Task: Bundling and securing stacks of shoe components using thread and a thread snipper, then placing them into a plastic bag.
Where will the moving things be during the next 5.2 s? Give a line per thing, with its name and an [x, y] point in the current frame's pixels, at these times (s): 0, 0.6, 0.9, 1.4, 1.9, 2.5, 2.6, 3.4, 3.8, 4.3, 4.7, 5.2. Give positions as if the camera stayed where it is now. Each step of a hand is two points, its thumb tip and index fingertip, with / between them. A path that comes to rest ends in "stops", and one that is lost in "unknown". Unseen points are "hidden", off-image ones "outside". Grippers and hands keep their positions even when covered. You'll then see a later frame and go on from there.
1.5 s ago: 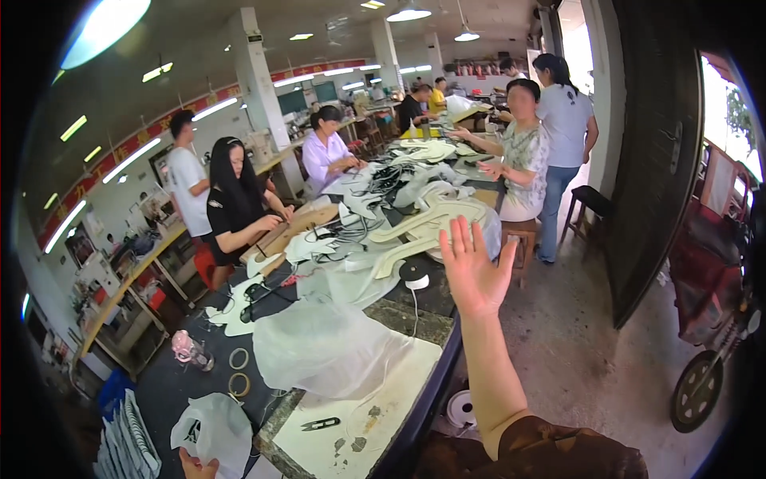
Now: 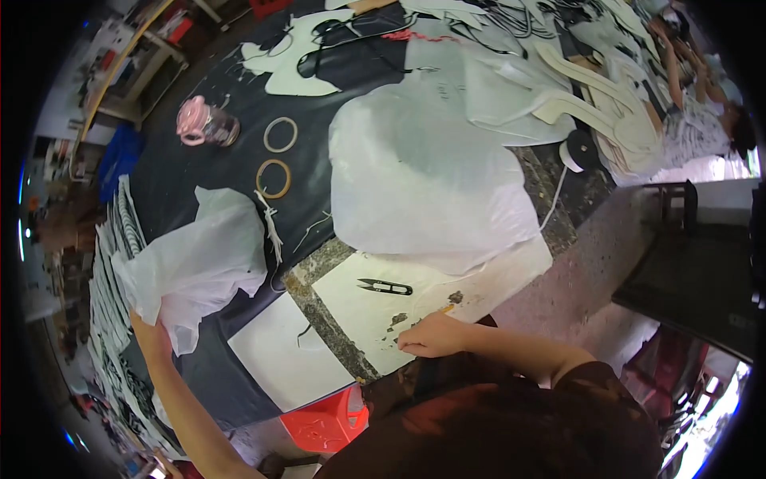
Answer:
translucent white plastic bag: [197, 263] [148, 274] [151, 262] [175, 253] [188, 237] [402, 114] [478, 90] [669, 43] [640, 29] outside [615, 59] [595, 93]
left hand: [151, 293]/[145, 281] [89, 314]/[81, 304] [85, 225]/[82, 214] [82, 116]/[89, 102] unknown
right hand: [407, 350]/[407, 348] [405, 344]/[407, 343] [398, 338]/[398, 336] [389, 333]/[389, 331] [444, 344]/[438, 337] [610, 370]/[606, 372] [599, 382]/[597, 384] [553, 412]/[553, 414] [592, 383]/[591, 385] [648, 297]/[644, 296] [641, 296]/[639, 298] [666, 281]/[663, 281]

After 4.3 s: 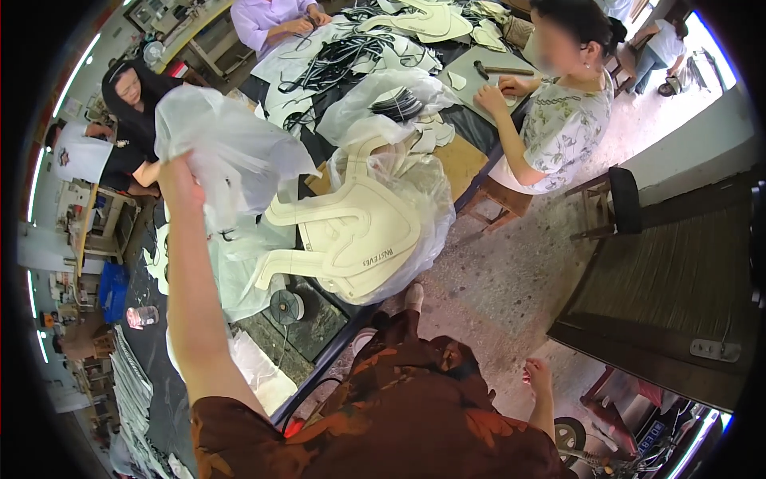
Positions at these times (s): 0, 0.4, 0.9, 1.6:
translucent white plastic bag: [227, 150] [297, 183] [337, 204] [340, 202]
left hand: [193, 140]/[186, 134] [297, 205]/[284, 189] [328, 243]/[316, 222] [347, 235]/[330, 218]
right hand: [527, 365]/[526, 362] [521, 363]/[520, 364] [576, 326]/[573, 325] [589, 285]/[587, 285]

